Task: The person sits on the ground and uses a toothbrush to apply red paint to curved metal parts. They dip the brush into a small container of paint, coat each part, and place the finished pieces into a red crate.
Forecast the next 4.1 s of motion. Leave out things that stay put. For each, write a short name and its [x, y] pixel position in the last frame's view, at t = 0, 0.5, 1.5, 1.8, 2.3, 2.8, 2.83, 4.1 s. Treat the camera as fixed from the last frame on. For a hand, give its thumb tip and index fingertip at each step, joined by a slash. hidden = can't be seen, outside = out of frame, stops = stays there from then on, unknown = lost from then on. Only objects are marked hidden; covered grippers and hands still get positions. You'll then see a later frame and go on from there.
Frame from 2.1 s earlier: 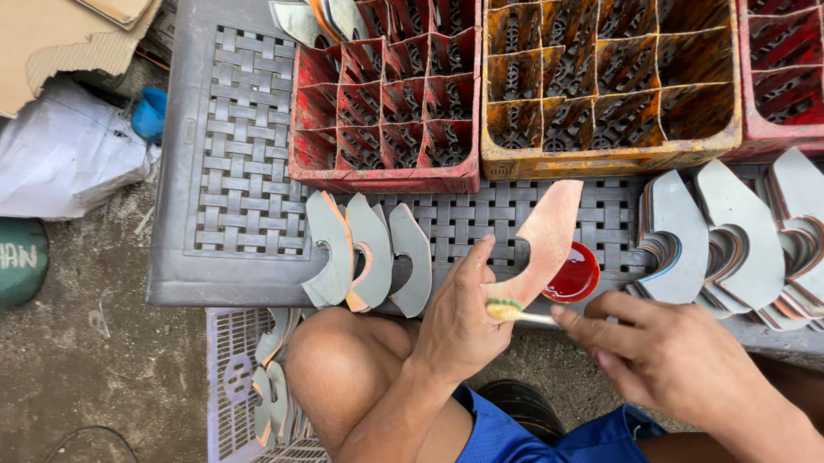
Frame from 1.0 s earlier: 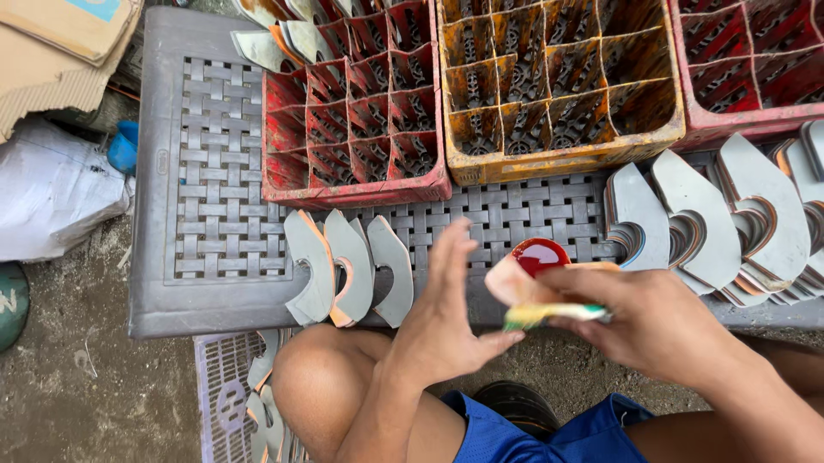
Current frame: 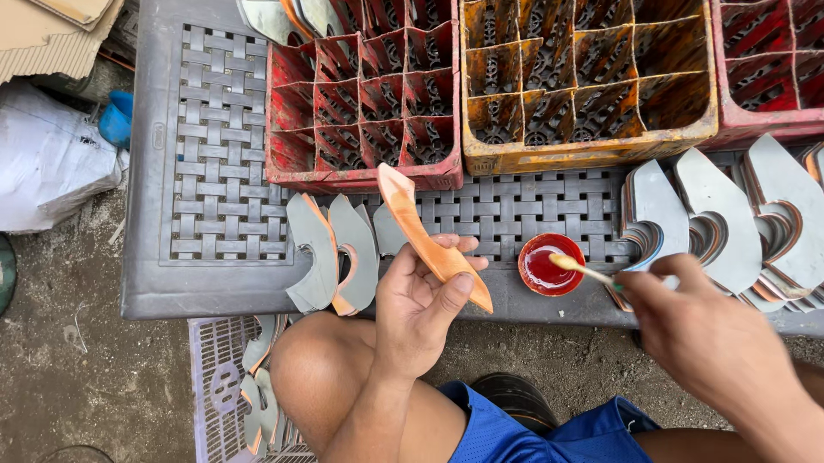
green and white toothbrush: [592, 273] [571, 303] [600, 223] [583, 222] [552, 283] [621, 223] [625, 223] [592, 283]
curved peach-orange piece: [427, 244] [432, 245] [520, 316] [516, 312] [509, 315] [509, 303] [515, 294] [539, 277]
left hand: [466, 280]/[455, 242] [470, 282]/[460, 246] [517, 383]/[551, 350] [520, 381]/[552, 340] [522, 380]/[548, 332] [537, 363]/[551, 316] [543, 355]/[550, 308] [492, 308]/[509, 279]
right hand: [635, 302]/[628, 279] [599, 330]/[604, 321] [619, 269]/[610, 236] [615, 275]/[607, 241] [598, 288]/[584, 256] [647, 254]/[643, 219] [657, 251]/[653, 216] [647, 291]/[629, 260]

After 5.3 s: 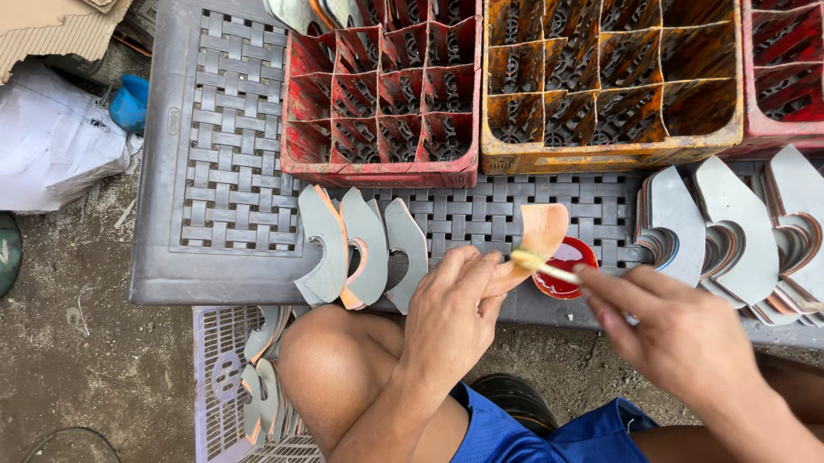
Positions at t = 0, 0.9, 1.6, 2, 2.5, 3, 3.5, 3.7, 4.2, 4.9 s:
green and white toothbrush: [556, 273] [714, 226] [541, 286] outside [356, 16] [366, 14] [634, 250] [697, 276] [713, 328] [712, 258]
curved peach-orange piece: [533, 251] [535, 254] [495, 198] outside outside [376, 4] stops
bunch of curved gray pieces: [413, 251] [413, 251] [413, 251] [413, 251] [413, 251] [413, 251] [413, 251] [413, 251] [420, 242] [507, 269]
left hand: [499, 295]/[495, 254] [508, 301]/[497, 264] [427, 261]/[488, 267] [494, 318]/[511, 309] unknown
right hand: [591, 306]/[585, 275] [683, 262]/[724, 202] [521, 246]/[490, 207] outside [384, 10]/outside [376, 37]/outside [627, 248]/[611, 182] [669, 288]/[672, 232] [701, 320]/[697, 261] [650, 288]/[656, 243]

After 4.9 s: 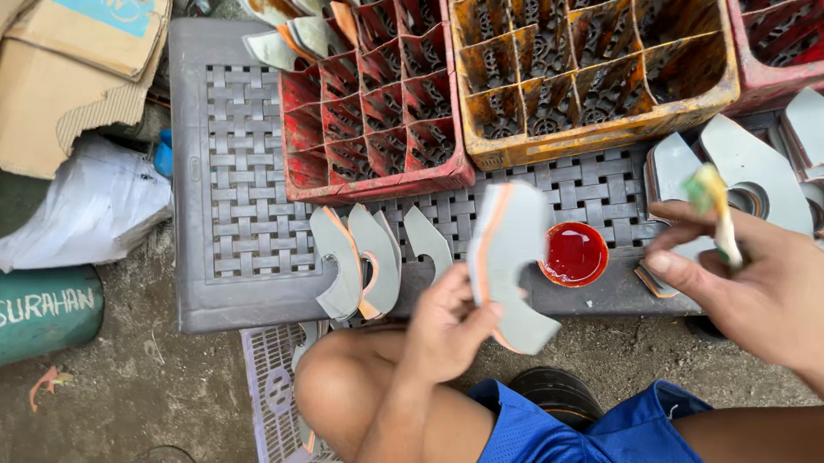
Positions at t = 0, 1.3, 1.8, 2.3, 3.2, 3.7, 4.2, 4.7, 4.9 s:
green and white toothbrush: [722, 225] [592, 193] [562, 216] [635, 195] [651, 181] [585, 262] [582, 269] [583, 300] [581, 308]
bunch of curved gray pieces: [500, 264] [439, 263] [495, 256] [567, 266] [577, 263] [427, 219] [448, 220] [456, 224] [461, 222]
curved flat orange piece: [482, 251] [514, 256] [504, 217] stops
left hand: [499, 304]/[498, 267] [450, 278]/[449, 282] [476, 297]/[475, 284] [584, 334]/[551, 281] [564, 309]/[540, 293] [421, 277]/[442, 262] [434, 276]/[466, 275] [442, 274]/[473, 275] [444, 275]/[475, 276]
right hand: [657, 266]/[660, 216] [542, 233]/[558, 209] [530, 250]/[536, 195] [597, 224]/[577, 189] [625, 206]/[616, 174] [617, 300]/[614, 268] [609, 295]/[605, 263] [612, 336]/[609, 305] [609, 338]/[607, 317]

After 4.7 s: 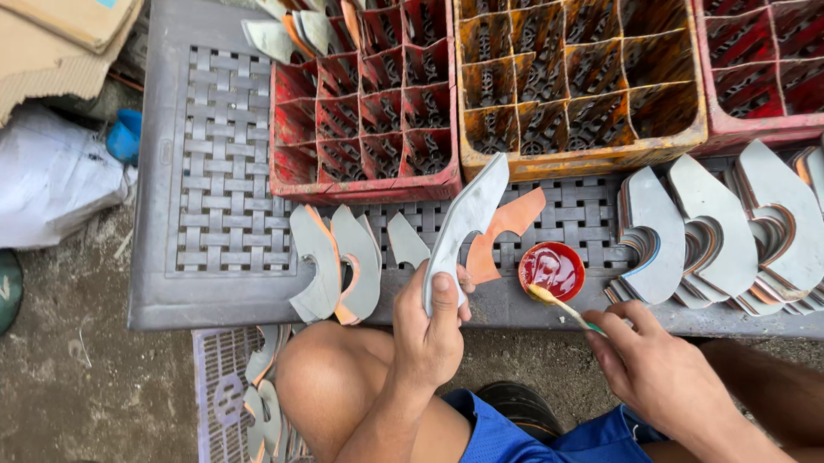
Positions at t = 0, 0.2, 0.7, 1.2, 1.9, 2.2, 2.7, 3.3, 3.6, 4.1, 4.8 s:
green and white toothbrush: [566, 309] [564, 316] [715, 299] [532, 239] [574, 167] [547, 215] [516, 265] [529, 247] [530, 229] [485, 294] [513, 258]
bunch of curved gray pieces: [457, 226] [462, 225] [460, 234] [479, 236] [470, 239] [464, 233] [459, 234] [473, 240] [470, 241] [474, 236] [475, 237]
left hand: [443, 274]/[469, 278] [445, 275]/[470, 279] [430, 271]/[469, 285] [453, 275]/[493, 292] [441, 288]/[485, 297] [431, 282]/[477, 294] [427, 280]/[474, 289] [416, 300]/[490, 289] [404, 291]/[487, 284] [406, 285]/[486, 288] [416, 284]/[486, 294]
right hand: [593, 344]/[591, 314] [591, 346]/[588, 326] [722, 306]/[689, 300] [552, 269]/[543, 237] [585, 211]/[584, 181] [592, 254]/[574, 222] [571, 275]/[547, 244] [567, 279]/[548, 246] [561, 274]/[542, 241] [543, 301]/[507, 262] [552, 274]/[541, 236]

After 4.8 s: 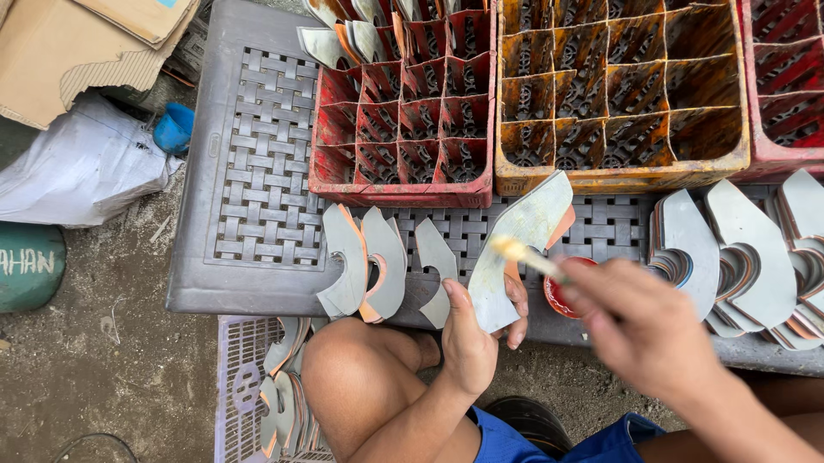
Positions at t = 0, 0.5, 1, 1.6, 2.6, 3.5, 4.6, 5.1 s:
green and white toothbrush: [541, 264] [543, 243] [647, 231] [640, 228] [555, 279] [570, 302] [569, 295] [631, 225]
bunch of curved gray pieces: [503, 240] [492, 236] [548, 254] [561, 274] [547, 264] [543, 263] [534, 257] [542, 273]
left hand: [442, 283]/[510, 298] [435, 282]/[494, 299] [536, 319]/[513, 283] [545, 343]/[510, 304] [535, 320]/[508, 294] [546, 345]/[501, 292] [502, 304]/[492, 284] [499, 310]/[493, 294]
right hand: [580, 283]/[571, 244] [598, 264]/[588, 230] [705, 257]/[683, 217] [684, 278]/[668, 241] [614, 313]/[597, 273] [636, 330]/[605, 290] [622, 326]/[596, 288] [679, 270]/[658, 228]

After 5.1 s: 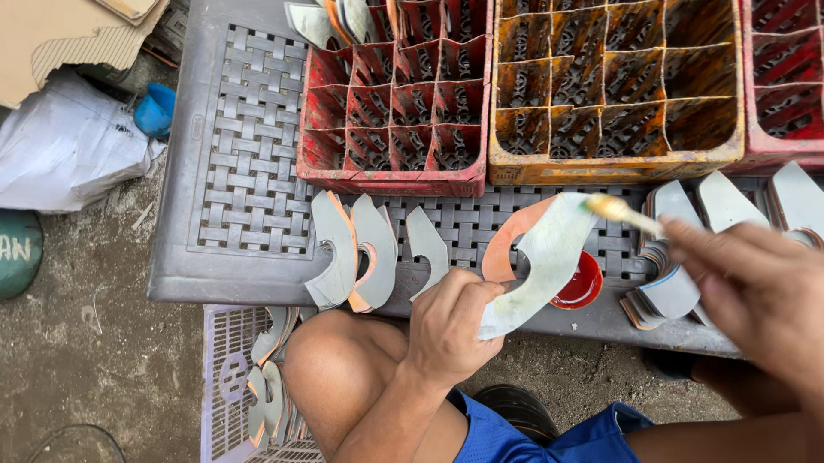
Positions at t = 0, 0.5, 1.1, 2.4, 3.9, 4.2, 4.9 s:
green and white toothbrush: [637, 221] [726, 191] [587, 314] [579, 299] [681, 347] [663, 293] [661, 250]
bunch of curved gray pieces: [547, 268] [557, 290] [535, 270] [471, 243] [481, 245] [550, 297] [565, 313]
left hand: [501, 305]/[497, 288] [498, 320]/[497, 304] [530, 327]/[494, 229] [504, 287]/[492, 246] [504, 290]/[503, 254] [543, 341]/[565, 316] [553, 369]/[574, 346]
right hand: [685, 267]/[665, 225] [667, 257]/[706, 190] [574, 340]/[589, 311] [601, 319]/[614, 306] [622, 357]/[619, 355] [660, 330]/[652, 310] [674, 285]/[676, 261]

